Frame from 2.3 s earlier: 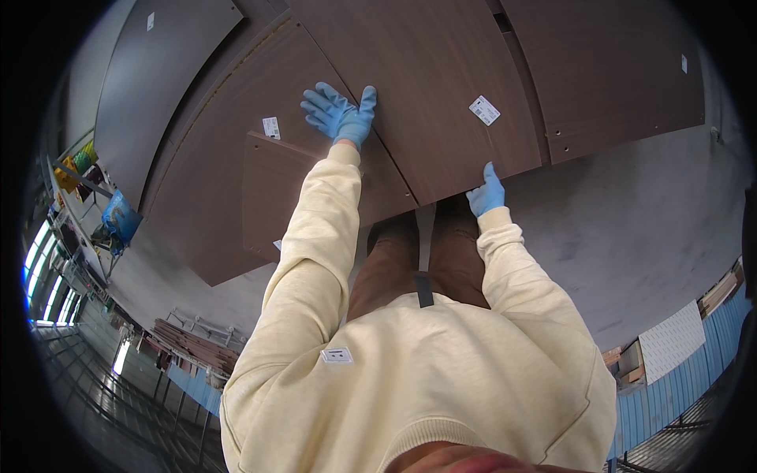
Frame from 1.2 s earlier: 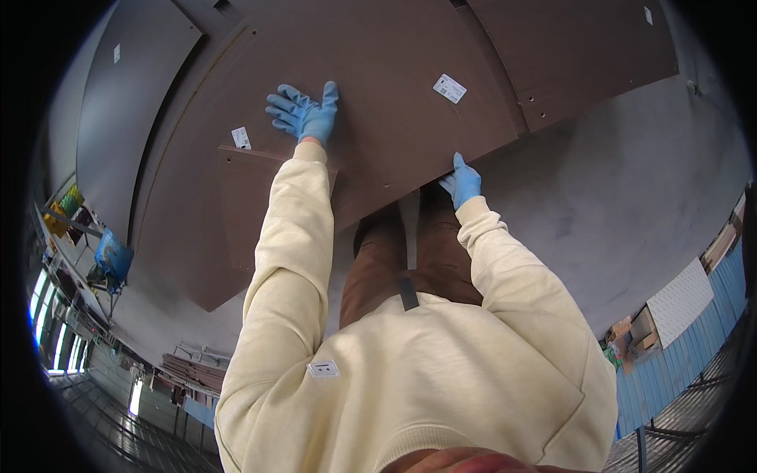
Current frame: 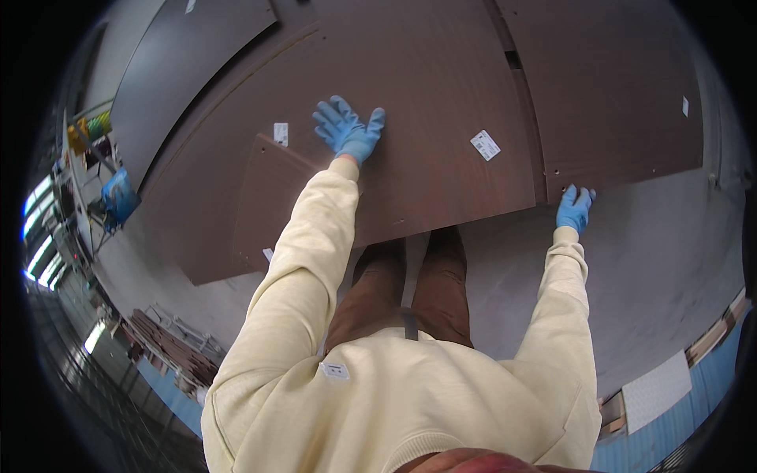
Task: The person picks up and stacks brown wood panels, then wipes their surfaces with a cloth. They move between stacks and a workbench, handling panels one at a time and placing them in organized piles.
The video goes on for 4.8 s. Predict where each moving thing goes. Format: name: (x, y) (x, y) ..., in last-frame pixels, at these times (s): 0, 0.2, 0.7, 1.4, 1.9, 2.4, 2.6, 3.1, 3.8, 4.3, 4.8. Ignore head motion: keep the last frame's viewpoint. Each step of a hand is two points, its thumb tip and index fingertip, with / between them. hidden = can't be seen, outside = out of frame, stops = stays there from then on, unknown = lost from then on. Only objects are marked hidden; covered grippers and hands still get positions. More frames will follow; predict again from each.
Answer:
small brown panel with corner holes: (278, 201) (278, 201) (283, 217) (260, 246) (241, 306) (206, 340) (180, 342) (155, 338) (111, 295) (89, 240) (69, 175)
left hand: (384, 112)/(332, 98) (374, 117)/(331, 103) (278, 270)/(289, 277) (261, 282)/(280, 280) (257, 323)/(275, 319) (226, 358)/(237, 353) (199, 364)/(203, 356) (165, 369)/(164, 363) (122, 314)/(121, 303) (87, 250)/(90, 240) (69, 171)/(74, 167)
right hand: (571, 188)/(585, 190) (548, 182)/(565, 176) (353, 195)/(352, 171) (321, 169)/(348, 170) (278, 219)/(304, 225) (213, 264)/(234, 270) (180, 271)/(197, 271) (151, 268)/(162, 264) (101, 234)/(99, 222) (92, 188)/(102, 183) (86, 132)/(98, 130)

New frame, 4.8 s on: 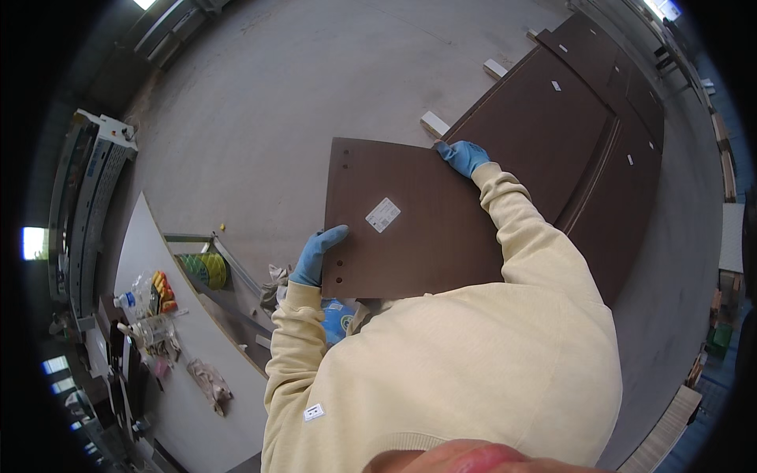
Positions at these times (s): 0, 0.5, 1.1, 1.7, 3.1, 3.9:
small brown panel with corner holes: (408, 221) (383, 99) (434, 48) (484, 53) (492, 59) (500, 59)
narrow brown panel: (580, 50) (580, 50) (580, 50) (580, 50) (561, 51) (553, 22)
left hand: (343, 232)/(353, 228) (321, 81)/(326, 95) (404, 14)/(402, 25) (465, 6)/(466, 15) (532, 43)/(533, 45) (528, 7)/(530, 10)
right hand: (435, 146)/(451, 160) (425, 64)/(440, 86) (480, 52)/(484, 72) (525, 58)/(522, 73) (518, 75)/(505, 78) (530, 74)/(520, 79)

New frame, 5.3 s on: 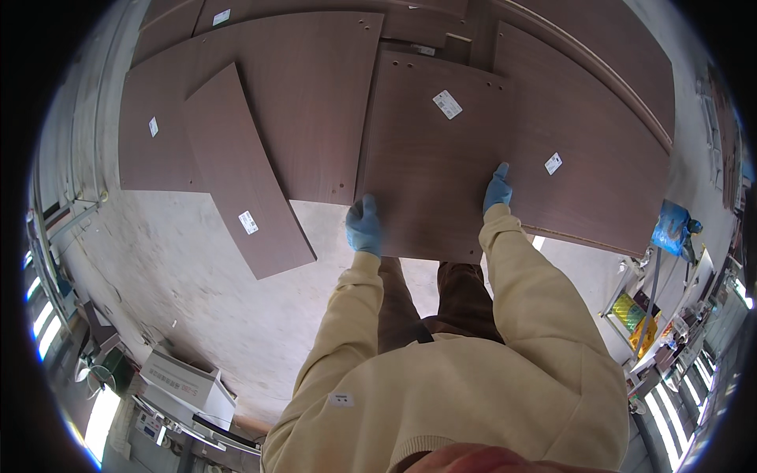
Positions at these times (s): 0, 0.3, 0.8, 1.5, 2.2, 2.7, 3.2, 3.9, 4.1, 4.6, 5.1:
small brown panel with corner holes: (432, 160) (431, 153) (393, 148) (250, 164) (261, 154) (257, 162) (265, 199) (563, 357) (597, 369) (622, 374) (628, 382)
narrow brown panel: (240, 171) (240, 171) (240, 171) (240, 171) (240, 171) (291, 264) (309, 301) (501, 395) (539, 405) (597, 397) (617, 393)
left hand: (370, 197)/(372, 204) (365, 189)/(366, 195) (320, 203)/(323, 210) (225, 216)/(232, 227) (236, 209)/(243, 214) (236, 221)/(243, 211) (234, 259)/(250, 240) (532, 381)/(530, 351) (582, 380)/(583, 361) (626, 371)/(625, 362) (635, 377)/(632, 371)
right hand: (504, 161)/(496, 178) (500, 157)/(492, 177) (476, 154)/(469, 163) (286, 140)/(303, 149) (345, 172)/(349, 174) (322, 219)/(321, 216) (331, 253)/(334, 232) (543, 383)/(542, 368) (565, 395)/(566, 381) (595, 394)/(594, 384) (605, 395)/(604, 388)

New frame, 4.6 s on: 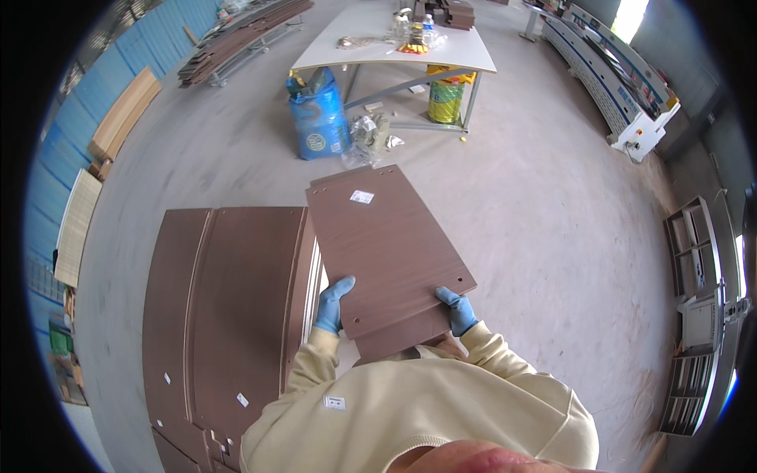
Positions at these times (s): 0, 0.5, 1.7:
small brown panel with corner holes: (388, 246) (469, 125) (471, 62)
narrow brown panel: (402, 335) (472, 173) (471, 77)
left hand: (352, 280)/(356, 271) (442, 130)/(443, 136) (447, 64)/(442, 71)
right hand: (439, 289)/(434, 282) (502, 167)/(496, 169) (489, 83)/(485, 88)

